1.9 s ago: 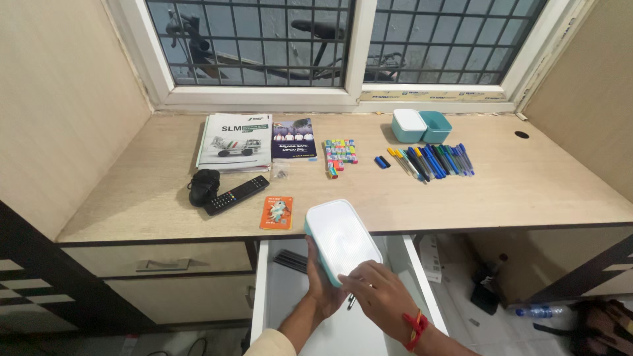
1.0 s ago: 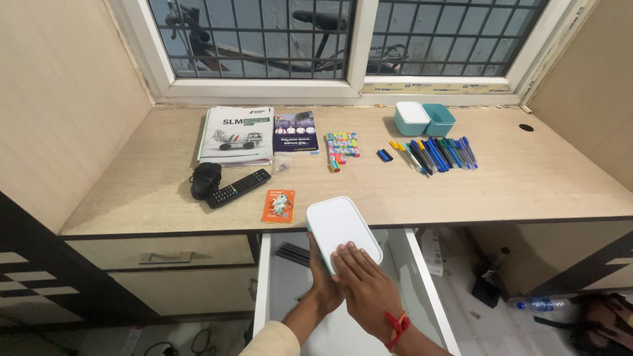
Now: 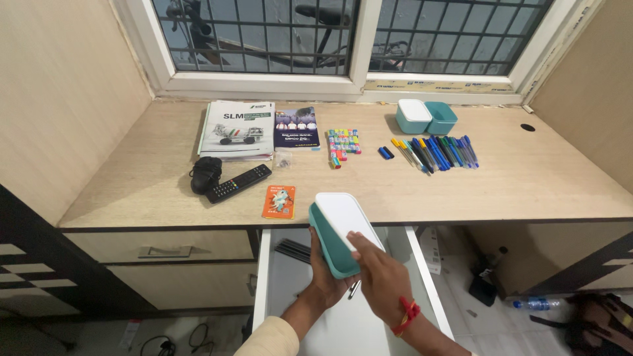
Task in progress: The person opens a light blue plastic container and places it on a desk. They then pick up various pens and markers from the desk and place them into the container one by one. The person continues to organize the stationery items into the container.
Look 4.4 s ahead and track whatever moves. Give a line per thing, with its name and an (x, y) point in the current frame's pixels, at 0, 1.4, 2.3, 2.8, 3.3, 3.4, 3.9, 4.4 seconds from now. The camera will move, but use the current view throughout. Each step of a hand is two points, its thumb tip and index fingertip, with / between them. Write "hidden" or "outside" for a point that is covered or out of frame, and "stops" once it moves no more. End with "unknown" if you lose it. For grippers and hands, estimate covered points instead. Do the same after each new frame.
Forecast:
light blue rectangular container: (339, 243) (340, 232) (342, 233) (344, 233) (345, 233) stops
white container lid: (349, 225) (391, 215) (485, 197) (482, 199) (475, 197) stops
left hand: (308, 228)/(349, 222) (301, 226)/(352, 224) (305, 226)/(354, 225) (305, 224)/(356, 223) (308, 225)/(359, 226) (308, 225)/(360, 227) (309, 225)/(362, 228) (310, 220)/(365, 224)
right hand: (358, 253)/(349, 236) (431, 229)/(414, 224) (508, 221)/(502, 213) (502, 221)/(491, 215) (489, 221)/(482, 221) (488, 222)/(482, 223) (482, 226)/(475, 225) (397, 271)/(402, 235)

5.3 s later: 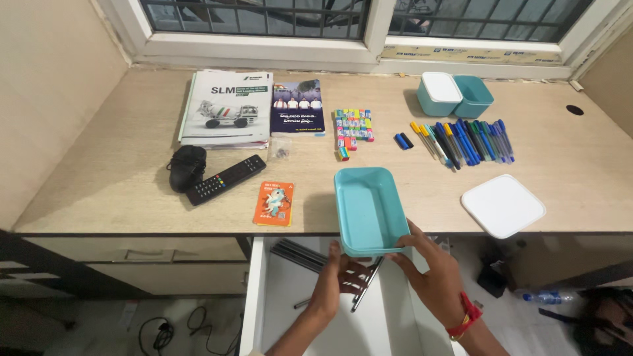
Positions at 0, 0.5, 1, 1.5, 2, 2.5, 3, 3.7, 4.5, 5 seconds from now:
light blue rectangular container: (371, 211) (365, 192) stops
dark blue pen: (448, 146) (448, 146) (448, 146) (448, 146) (448, 146) (448, 146) (452, 142) (447, 131) (381, 142) (367, 155)
left hand: (330, 241)/(369, 261) (374, 280)/(369, 290) (377, 275)/(365, 291) (375, 274)/(365, 289) (374, 271)/(363, 288) (373, 265)/(367, 281) (368, 251)/(377, 270) (373, 210)/(382, 234) (365, 142)/(375, 144) (364, 148)/(369, 150)
right hand: (390, 257)/(401, 244) (380, 232)/(390, 220) (381, 233)/(389, 219) (383, 239)/(397, 203) (461, 172)/(463, 167) (451, 146)/(457, 145) (449, 152)/(454, 150) (448, 133)/(451, 132) (388, 149)/(384, 144) (372, 164)/(372, 153)

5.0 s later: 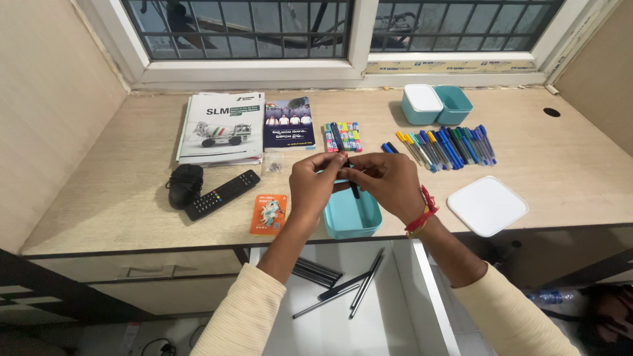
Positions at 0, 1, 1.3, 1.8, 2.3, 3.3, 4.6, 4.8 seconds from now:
dark blue pen: (346, 161) (336, 201) (331, 203) (329, 203) stops
yellow-capped pen: (409, 149) (409, 149) (409, 149) (409, 149) (409, 149) (409, 150) (395, 114) (379, 118)
left hand: (342, 155)/(348, 157) (321, 177)/(319, 181) (320, 181)/(320, 183) (320, 181)/(320, 182) (322, 161)/(322, 166) (420, 168)/(401, 116) (404, 144)/(388, 64) (389, 152)/(373, 61)
right hand: (351, 169)/(351, 160) (337, 205)/(341, 202) (332, 207)/(336, 204) (331, 210)/(335, 205) (343, 199)/(347, 199) (455, 172)/(454, 172) (425, 163)/(424, 163) (409, 158)/(408, 158)

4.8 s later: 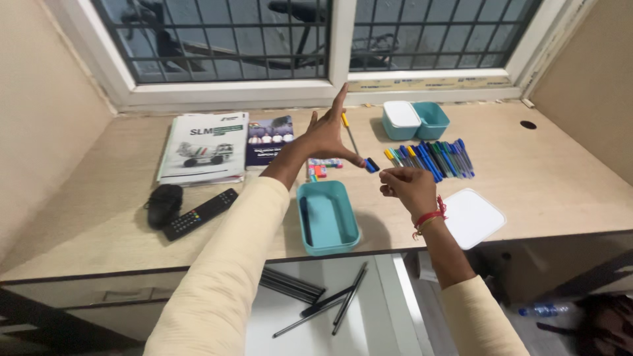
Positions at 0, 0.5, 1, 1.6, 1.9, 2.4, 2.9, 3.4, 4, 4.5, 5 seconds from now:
yellow-capped pen: (351, 136) (316, 173) (309, 198) (307, 202) (308, 204) (317, 211) (314, 216) (307, 218) stops
left hand: (362, 169)/(344, 84) (329, 210)/(308, 113) (318, 238)/(307, 134) (319, 245)/(307, 147) (320, 249)/(305, 151) (303, 221)/(299, 194) (286, 210)/(284, 214) (289, 212)/(288, 216) (290, 214)/(290, 217) (289, 209)/(287, 215) (308, 190)/(305, 190)
right hand: (383, 174)/(383, 174) (339, 171)/(337, 171) (315, 187)/(316, 184) (315, 194)/(316, 193) (328, 211)/(317, 200) (331, 220)/(325, 214) (311, 215)/(325, 214) (308, 217)/(313, 215) (309, 216)/(313, 214) (310, 214)/(312, 213) (320, 199)/(325, 198)

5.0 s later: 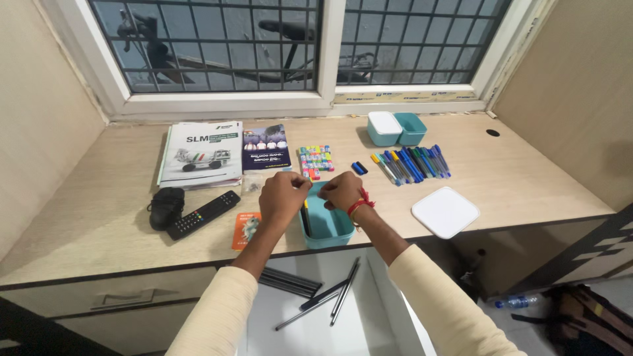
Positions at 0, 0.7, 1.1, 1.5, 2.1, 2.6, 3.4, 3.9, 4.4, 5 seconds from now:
white pen with light blue cap: (389, 170) (389, 170) (389, 170) (389, 170) (390, 167) (386, 162) (336, 145) (319, 152) (313, 171) (312, 195)
left hand: (310, 184)/(307, 185) (375, 158)/(372, 159) (392, 162)/(387, 163) (394, 170)/(394, 176) (394, 177)/(390, 179) (386, 169)/(383, 176) (344, 146)/(340, 155) (325, 160)/(324, 165) (316, 181)/(311, 186) (317, 205)/(311, 213)
right hand: (319, 194)/(322, 194) (387, 157)/(391, 157) (406, 167)/(408, 168) (399, 179)/(402, 175) (400, 182)/(400, 180) (394, 176)/(397, 175) (346, 162)/(345, 160) (329, 177)/(329, 173) (323, 201)/(323, 197) (321, 216)/(323, 219)

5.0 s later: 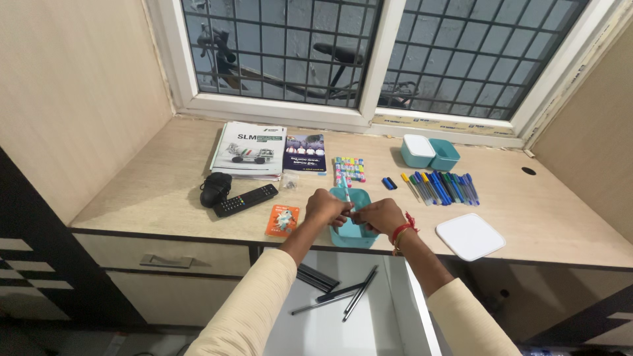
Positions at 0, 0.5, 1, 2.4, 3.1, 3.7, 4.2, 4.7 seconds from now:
white pen with light blue cap: (348, 197) (345, 201) (346, 206) (343, 213) (344, 216) (346, 215) hidden hidden
left hand: (353, 204)/(346, 211) (346, 205)/(342, 212) (342, 196)/(341, 206) (340, 193)/(340, 205) (336, 191)/(332, 197) (342, 192)/(339, 198) (358, 188)/(356, 198) (408, 178)/(405, 186)
right hand: (355, 215)/(356, 218) (350, 221)/(354, 223) (350, 226)/(354, 225) (351, 231)/(353, 227) (346, 222)/(353, 216) (346, 224)/(350, 216) (369, 198)/(365, 198) (412, 182)/(410, 180)

